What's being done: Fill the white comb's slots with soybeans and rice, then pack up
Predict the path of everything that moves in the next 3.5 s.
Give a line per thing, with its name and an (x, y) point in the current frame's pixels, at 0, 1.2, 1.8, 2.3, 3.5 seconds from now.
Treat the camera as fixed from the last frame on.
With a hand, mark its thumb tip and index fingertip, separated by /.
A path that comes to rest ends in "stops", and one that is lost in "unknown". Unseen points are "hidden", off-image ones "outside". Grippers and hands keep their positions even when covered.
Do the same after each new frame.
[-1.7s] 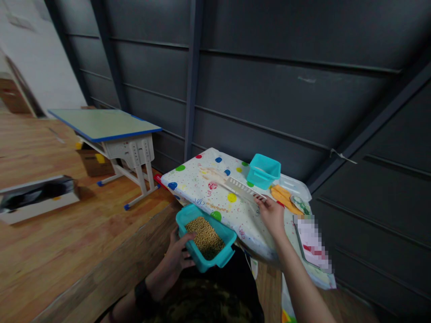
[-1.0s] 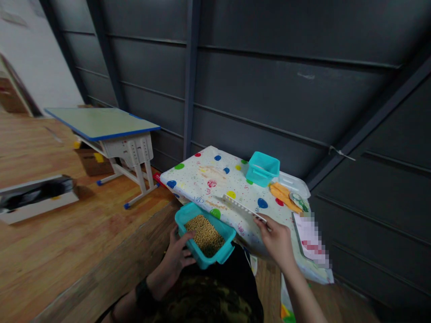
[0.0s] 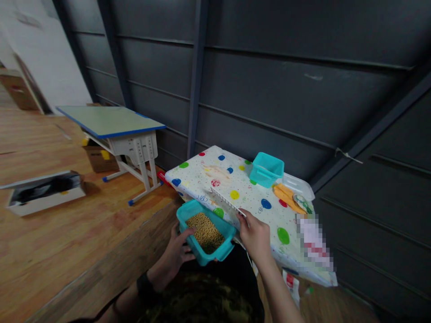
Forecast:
teal container of soybeans: (205, 232) (204, 232) (203, 232) (203, 234) (209, 256)
white slotted comb: (227, 205) (256, 197) (228, 213) (244, 205) (229, 168)
left hand: (195, 227)/(186, 222) (194, 226)/(184, 221) (194, 226)/(184, 220) (192, 231)/(183, 222) (196, 247)/(190, 238)
right hand: (242, 215)/(235, 212) (265, 204)/(265, 210) (244, 220)/(239, 219) (258, 213)/(256, 216) (237, 173)/(238, 172)

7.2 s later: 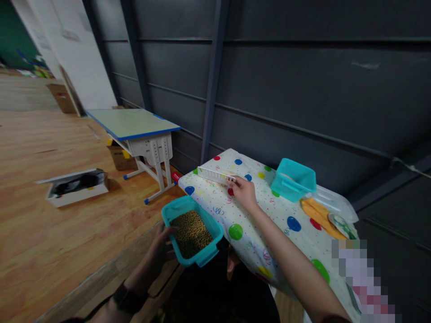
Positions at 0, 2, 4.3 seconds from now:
left hand: (180, 226)/(175, 221) (186, 229)/(175, 223) (188, 229)/(177, 224)
right hand: (229, 181)/(225, 182) (236, 182)/(235, 184) (229, 187)/(231, 188)

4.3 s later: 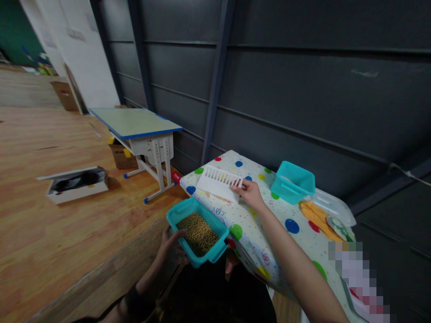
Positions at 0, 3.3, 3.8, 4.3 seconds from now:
white slotted comb: (220, 183) (230, 187) (228, 192) (226, 196)
right hand: (230, 187)/(232, 189) (241, 196)/(244, 205) (240, 198)/(239, 202) (238, 203)/(239, 208)

